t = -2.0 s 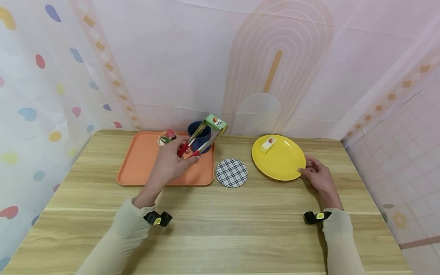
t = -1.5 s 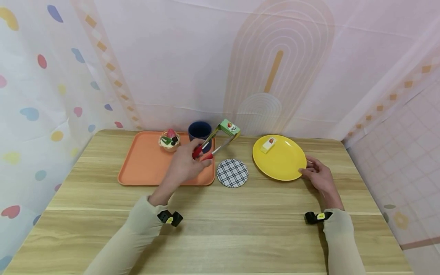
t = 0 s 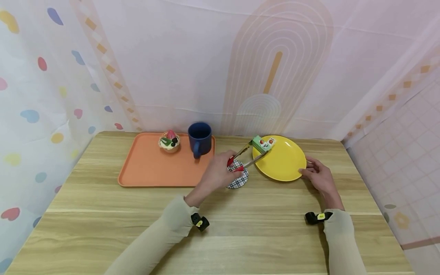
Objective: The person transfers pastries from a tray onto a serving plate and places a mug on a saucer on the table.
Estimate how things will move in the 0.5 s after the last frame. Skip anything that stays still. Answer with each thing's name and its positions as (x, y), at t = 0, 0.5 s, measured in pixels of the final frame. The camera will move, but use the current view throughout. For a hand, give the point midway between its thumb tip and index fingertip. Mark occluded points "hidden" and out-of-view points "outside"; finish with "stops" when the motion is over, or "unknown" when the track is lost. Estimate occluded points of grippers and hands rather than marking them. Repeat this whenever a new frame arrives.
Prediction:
red-handled metal tongs: (247, 165) (256, 165)
green layered cake slice: (261, 144) (271, 146)

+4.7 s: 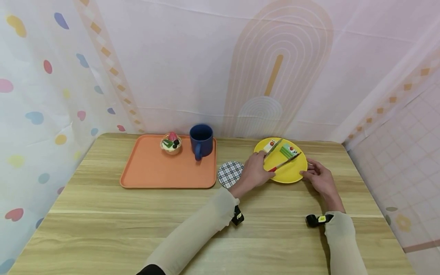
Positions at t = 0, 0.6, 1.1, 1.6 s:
red-handled metal tongs: (278, 167) (273, 169) (267, 171) (259, 170)
left hand: (260, 163) (255, 166) (249, 168) (240, 166)

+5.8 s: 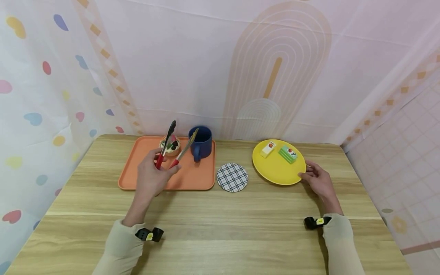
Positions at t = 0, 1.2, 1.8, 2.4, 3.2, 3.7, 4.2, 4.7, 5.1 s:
red-handled metal tongs: (179, 157) (168, 158) (167, 161) (168, 163) (167, 163) (167, 163) (166, 161) stops
round fruit tart: (171, 145) (171, 145) (171, 145) (171, 145) (170, 145) (169, 145) (169, 141) (170, 138) (170, 136)
left hand: (163, 158) (151, 160) (151, 162) (151, 165) (152, 167) (152, 166) (152, 163) stops

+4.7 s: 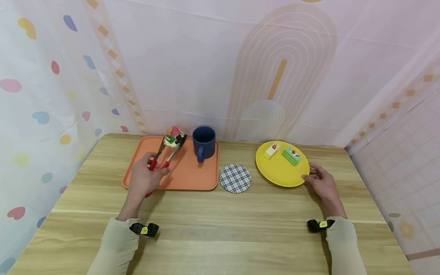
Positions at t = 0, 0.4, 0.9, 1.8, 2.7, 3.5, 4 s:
red-handled metal tongs: (170, 159) (170, 157) (170, 156) (176, 157) (194, 158) (213, 157) (221, 159)
round fruit tart: (174, 137) (175, 135) (176, 133) (183, 131) (204, 132) (225, 134) (234, 136)
left hand: (155, 161) (155, 161) (155, 160) (161, 159) (179, 160) (200, 159) (208, 160)

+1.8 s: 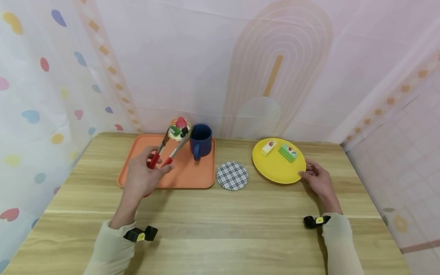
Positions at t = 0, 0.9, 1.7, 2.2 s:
red-handled metal tongs: (173, 155) (190, 156) (210, 155) (218, 156)
round fruit tart: (179, 129) (200, 129) (222, 131) (231, 133)
left hand: (157, 158) (175, 158) (196, 156) (205, 158)

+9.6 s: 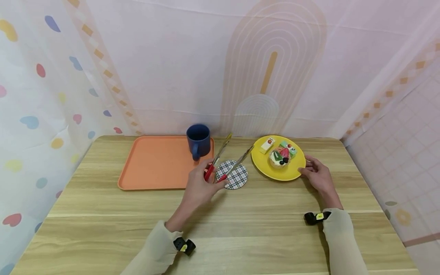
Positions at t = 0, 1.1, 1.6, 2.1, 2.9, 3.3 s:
red-handled metal tongs: (229, 172) (204, 173) (196, 177) (185, 180) (168, 186) (162, 185)
left hand: (212, 171) (188, 172) (179, 176) (169, 180) (150, 185) (144, 186)

